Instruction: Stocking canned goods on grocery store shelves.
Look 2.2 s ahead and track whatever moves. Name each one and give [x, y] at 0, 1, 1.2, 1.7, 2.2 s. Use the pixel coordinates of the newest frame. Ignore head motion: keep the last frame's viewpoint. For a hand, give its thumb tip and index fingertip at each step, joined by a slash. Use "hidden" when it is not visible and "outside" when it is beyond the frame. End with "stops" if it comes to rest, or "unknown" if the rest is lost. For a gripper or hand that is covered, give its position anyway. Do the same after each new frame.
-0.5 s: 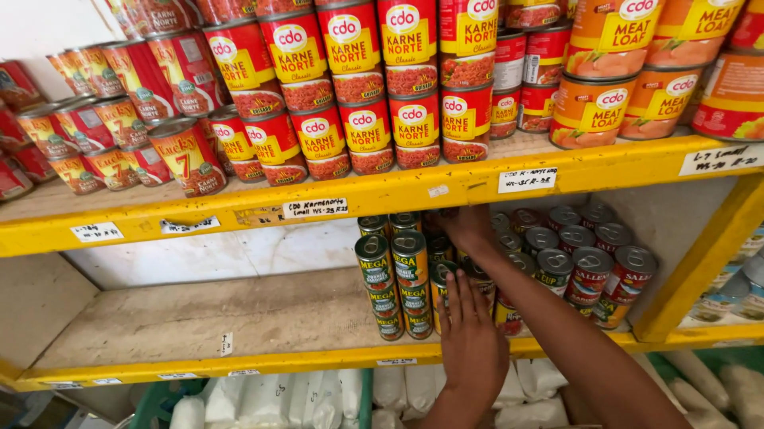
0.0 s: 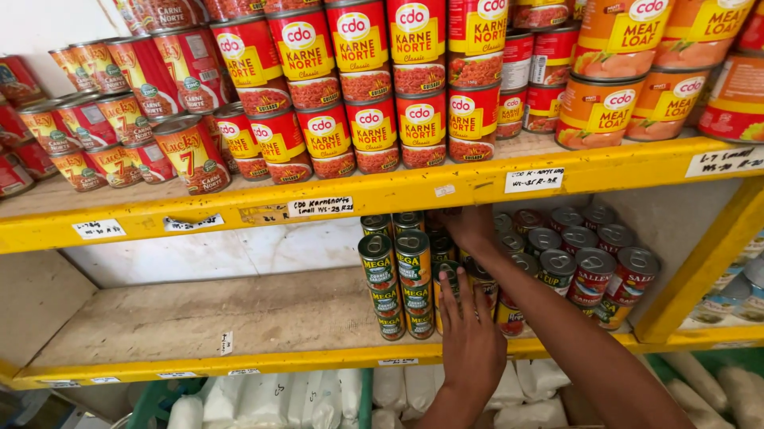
right hand: [435, 212]/[445, 192] [433, 221]/[445, 205] [431, 220]/[447, 200] [439, 222]/[451, 211] [455, 228]/[460, 221]

